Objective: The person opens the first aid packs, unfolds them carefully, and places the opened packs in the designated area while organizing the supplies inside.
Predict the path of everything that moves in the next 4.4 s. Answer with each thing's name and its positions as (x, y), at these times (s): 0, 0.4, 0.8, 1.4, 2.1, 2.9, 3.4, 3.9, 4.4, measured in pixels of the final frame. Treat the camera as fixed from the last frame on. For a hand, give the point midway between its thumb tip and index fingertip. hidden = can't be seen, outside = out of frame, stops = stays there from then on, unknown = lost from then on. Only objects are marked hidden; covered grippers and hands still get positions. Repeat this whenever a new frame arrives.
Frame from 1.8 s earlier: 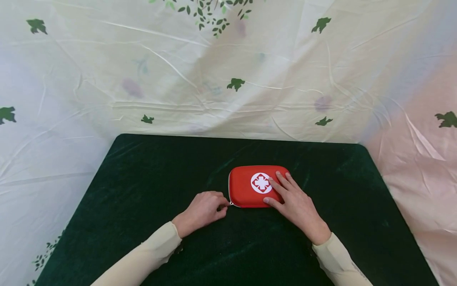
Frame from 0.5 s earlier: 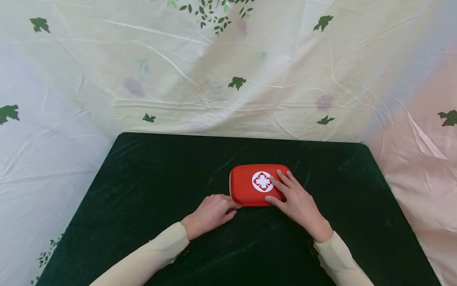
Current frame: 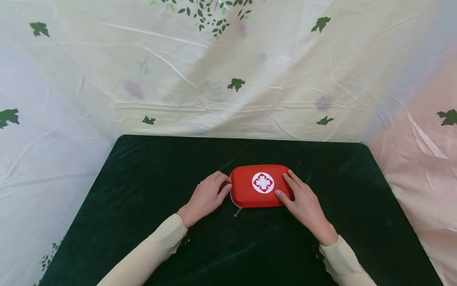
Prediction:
red zippered first aid case: (261, 186) (262, 186) (262, 186) (253, 186) (241, 187) stops
left hand: (233, 185) (242, 171) (242, 171) (228, 182) (220, 196) (220, 205) (219, 201) (220, 189) (218, 179)
right hand: (281, 184) (284, 184) (287, 183) (279, 176) (262, 164) (250, 160) (250, 160) (254, 162) (257, 170)

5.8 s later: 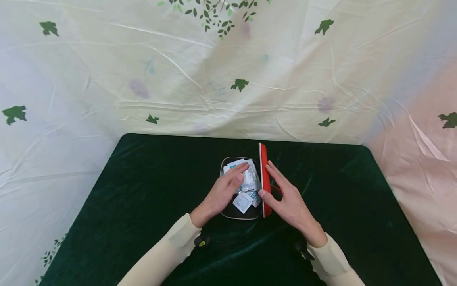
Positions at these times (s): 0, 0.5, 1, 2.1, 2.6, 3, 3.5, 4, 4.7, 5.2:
red zippered first aid case: (251, 186) (255, 186) (259, 187) (263, 188) stops
left hand: (246, 169) (236, 171) (229, 174) (227, 186) (225, 190) (225, 190) (230, 181) (243, 183) (246, 189) (247, 188)
right hand: (263, 176) (278, 176) (292, 175) (302, 181) (301, 184) (301, 183) (284, 173) (263, 171) stops

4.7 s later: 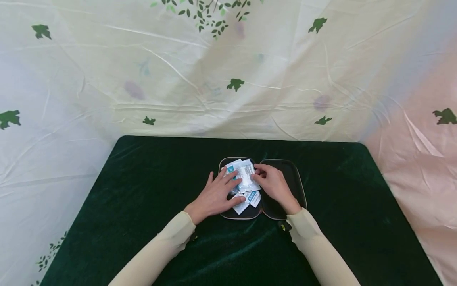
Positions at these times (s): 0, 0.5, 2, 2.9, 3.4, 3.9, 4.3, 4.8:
white printed sachet: (246, 176) (248, 175) (298, 176) (290, 178) (285, 177) (282, 179) (277, 179) (275, 179)
left hand: (244, 188) (244, 188) (267, 189) (266, 193) unknown
right hand: (255, 171) (257, 170) (306, 169) (295, 172) (290, 172) (287, 175) stops

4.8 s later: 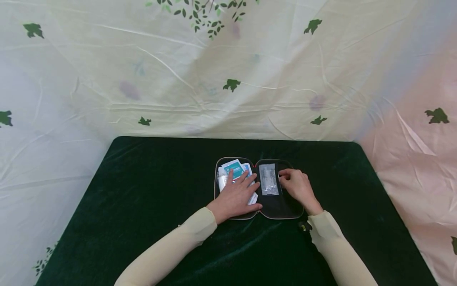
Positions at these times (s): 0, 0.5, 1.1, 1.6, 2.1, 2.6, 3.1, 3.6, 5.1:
teal and white sachet: (235, 171) (235, 171) (235, 171) (236, 174) (240, 174) (246, 172) (267, 170) (282, 174) (291, 178)
right hand: (281, 176) (281, 173) (261, 169) (247, 171) (247, 170) (256, 168) (279, 159) (289, 168) (298, 174)

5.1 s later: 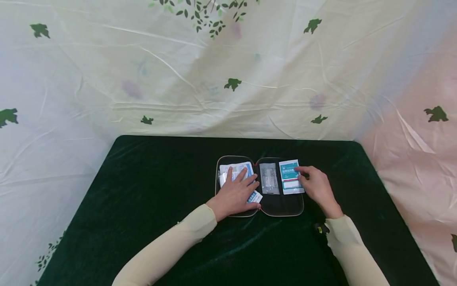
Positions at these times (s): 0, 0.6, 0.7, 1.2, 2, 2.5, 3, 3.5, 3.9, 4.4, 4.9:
teal and white sachet: (291, 176) (290, 177) (289, 177) (285, 180) (276, 178) (273, 178) (270, 178) stops
right hand: (299, 172) (297, 172) (296, 173) (293, 175) (285, 170) (282, 171) (281, 171) (281, 170) (281, 170) (283, 170) (269, 179)

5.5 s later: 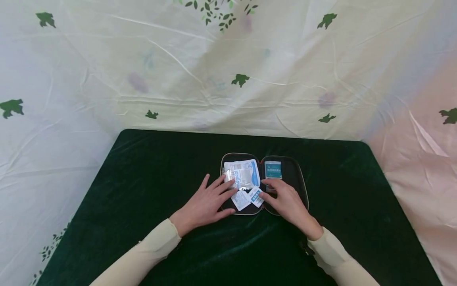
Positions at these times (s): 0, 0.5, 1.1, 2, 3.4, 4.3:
small blue and white wipe packet: (256, 196) (256, 196) (258, 197) (269, 192) (295, 197) (300, 201)
right hand: (261, 188) (259, 190) (260, 189) (273, 186) (300, 192) (305, 197)

